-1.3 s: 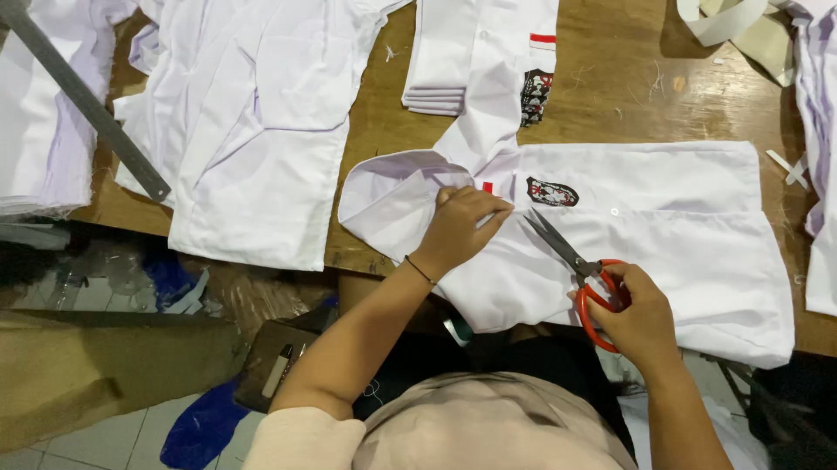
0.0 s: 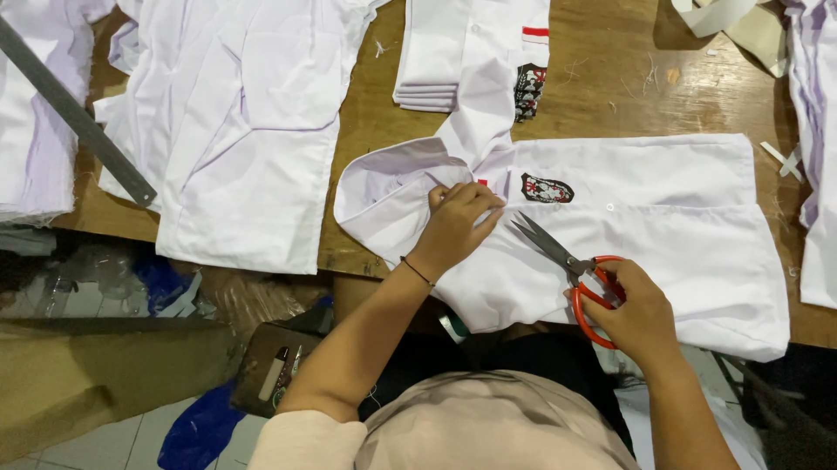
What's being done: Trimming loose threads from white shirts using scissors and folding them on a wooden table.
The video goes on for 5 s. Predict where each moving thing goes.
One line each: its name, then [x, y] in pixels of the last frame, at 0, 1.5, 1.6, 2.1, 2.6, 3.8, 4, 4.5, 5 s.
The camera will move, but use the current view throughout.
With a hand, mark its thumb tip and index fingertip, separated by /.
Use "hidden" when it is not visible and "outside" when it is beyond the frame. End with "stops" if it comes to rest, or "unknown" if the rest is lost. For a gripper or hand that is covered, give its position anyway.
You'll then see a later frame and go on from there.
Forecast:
red-handled scissors: [577, 269] [578, 270] [577, 270] [562, 258] [551, 251] [649, 269] [655, 273] [650, 273] [648, 275]
white shirt with crest and red flag patch: [570, 236] [569, 238] [569, 238] [567, 238] [566, 238] [591, 236] [591, 233] [592, 234] [598, 235]
left hand: [498, 213]/[500, 207] [497, 212]/[496, 210] [496, 205]/[495, 205] [490, 192]/[485, 195] [493, 199]/[487, 200] [560, 226]/[573, 221] [561, 213]/[570, 214] [561, 218]/[564, 213] [576, 217]/[570, 216]
right hand: [573, 303]/[597, 273] [577, 302]/[598, 272] [577, 301]/[597, 270] [562, 284]/[587, 257] [553, 273]/[574, 251] [636, 297]/[663, 277] [645, 302]/[668, 279] [643, 304]/[666, 281] [641, 308]/[665, 283]

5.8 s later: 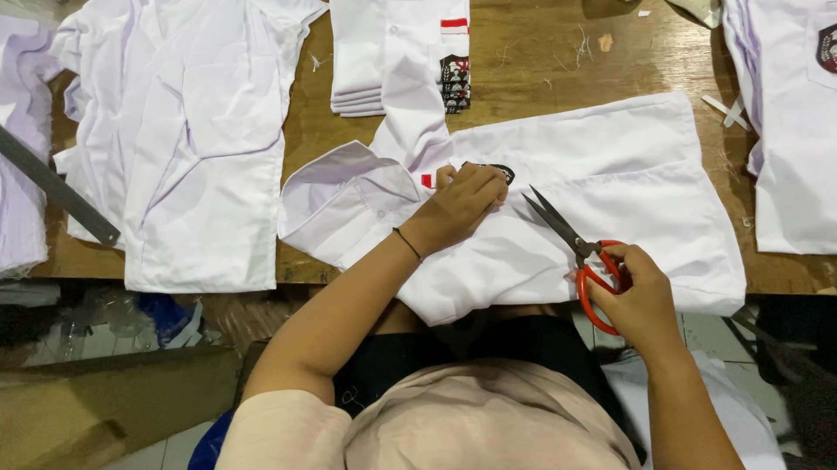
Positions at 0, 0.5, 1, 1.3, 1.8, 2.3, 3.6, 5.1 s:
red-handled scissors: [583, 249] [561, 250] [554, 239] [554, 238] [584, 244] [575, 245] [637, 240] [616, 236]
left hand: [499, 201]/[497, 200] [490, 184]/[489, 164] [490, 184]/[490, 158] [491, 185]/[487, 165] [483, 190]/[484, 179] [487, 187]/[485, 187] [492, 256]/[499, 235] [570, 160]/[566, 157]
right hand: [582, 283]/[600, 253] [561, 276]/[585, 247] [554, 265]/[578, 239] [558, 263]/[580, 239] [584, 276]/[607, 250] [576, 277]/[598, 247] [628, 269]/[654, 250] [611, 260]/[642, 234]

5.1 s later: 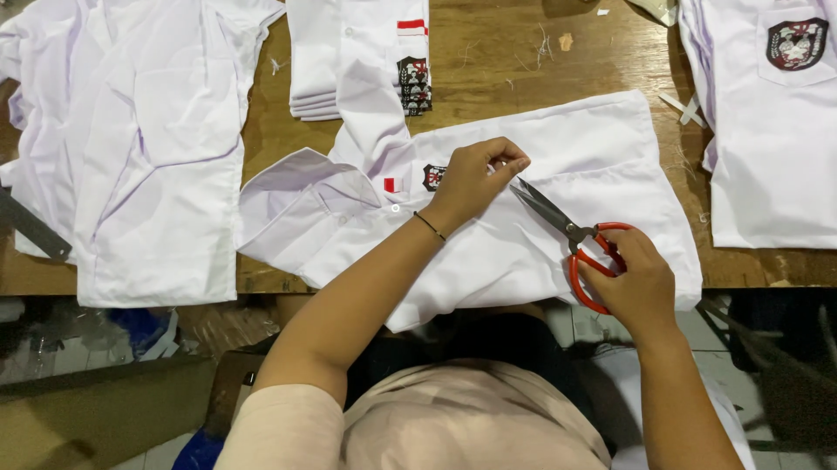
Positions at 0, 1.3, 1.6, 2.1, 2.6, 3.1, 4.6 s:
red-handled scissors: [577, 235] [635, 223] [647, 220] [646, 221] [643, 224] [627, 231] [627, 239]
white shirt with crest and red flag patch: [481, 217] [477, 212] [480, 208] [477, 210] [476, 211] [474, 211] [458, 211]
left hand: [527, 161]/[523, 157] [501, 179]/[490, 187] [502, 210]/[487, 217] [572, 181]/[577, 171] [576, 161]/[574, 165] [579, 143]/[577, 145] [427, 254]/[431, 237]
right hand: [573, 259]/[602, 233] [621, 246]/[653, 232] [630, 243]/[663, 230] [630, 244]/[669, 232] [626, 250]/[664, 232] [626, 261]/[653, 240] [621, 270]/[644, 251]

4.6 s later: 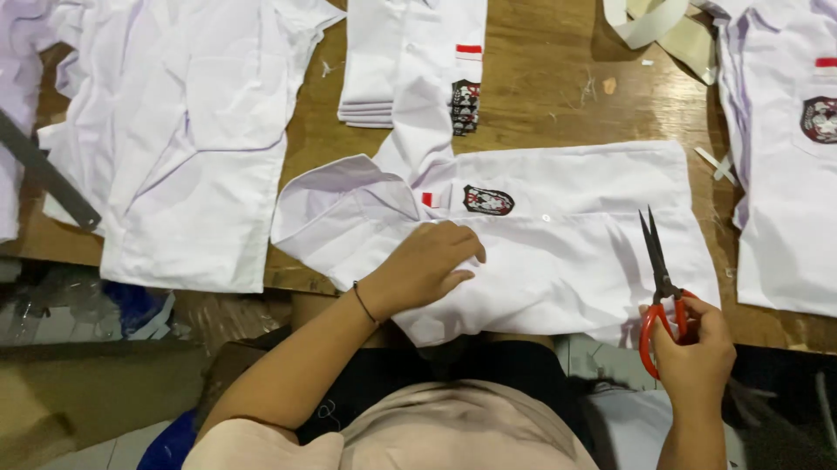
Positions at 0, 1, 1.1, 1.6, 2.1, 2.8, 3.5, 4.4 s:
red-handled scissors: [664, 289] [533, 271] [531, 269] [522, 267] [504, 264] [465, 243] [448, 221] [462, 211]
white shirt with crest and red flag patch: [510, 242] [499, 250] [498, 250] [485, 251] [485, 249] [481, 248] [476, 246] [473, 246]
left hand: [473, 279]/[480, 263] [382, 176]/[384, 177] [387, 170]/[385, 178] [360, 169]/[371, 176] [368, 182]/[378, 181] [368, 208]/[361, 199] [369, 211]/[363, 192] [361, 215]/[360, 193]
right hand: [655, 318]/[680, 303] [522, 297]/[529, 283] [520, 298]/[526, 281] [511, 295]/[520, 279] [498, 288]/[509, 273] [476, 256]/[473, 265] [450, 240]/[450, 248] [468, 222]/[462, 236]

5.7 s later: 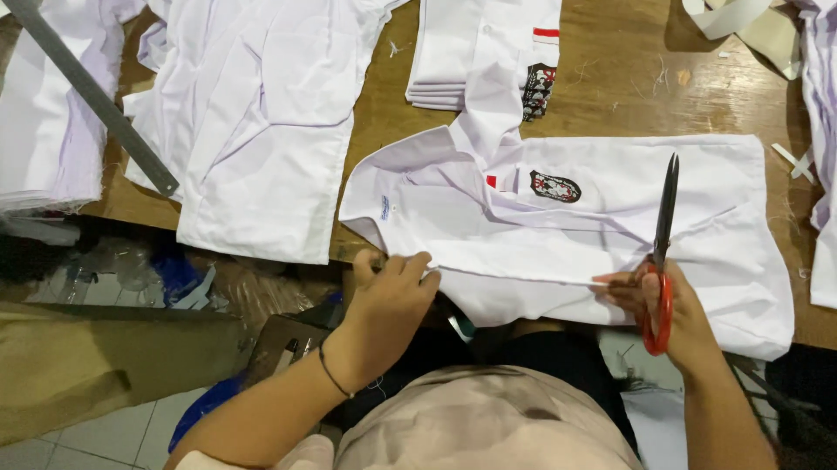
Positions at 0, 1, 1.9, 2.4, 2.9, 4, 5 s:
red-handled scissors: [659, 260] [594, 233] [510, 168] [505, 169] [513, 171] [558, 231] [529, 210]
left hand: [411, 281]/[424, 288] [461, 193]/[475, 163] [474, 209]/[472, 199] [474, 196]/[463, 188] [478, 190]/[479, 187] [465, 191]/[467, 181] [471, 199]/[463, 178]
right hand: [648, 277]/[631, 278] [562, 248]/[575, 242] [476, 211]/[498, 187] [493, 206]/[507, 193] [495, 201]/[510, 194] [560, 236]/[568, 262] [526, 203]/[547, 242]

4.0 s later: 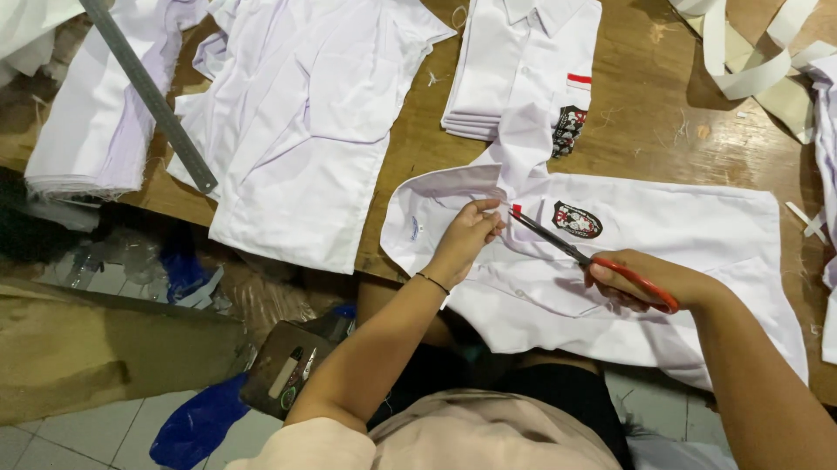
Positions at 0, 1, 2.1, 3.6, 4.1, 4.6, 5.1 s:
red-handled scissors: [587, 262] [562, 240] [573, 239] [587, 202] [596, 287] [569, 310] [567, 312]
left hand: [496, 216]/[497, 207] [500, 224]/[492, 204] [495, 225]/[497, 205] [516, 239]/[519, 238] [515, 235]/[515, 240] [516, 240]/[514, 241] [515, 242]/[514, 243]
right hand: [590, 268]/[594, 294] [561, 233]/[576, 273] [589, 248]/[587, 271] [557, 237]/[577, 224] [620, 291]/[577, 319] [581, 309]/[564, 349] [579, 313]/[561, 350]

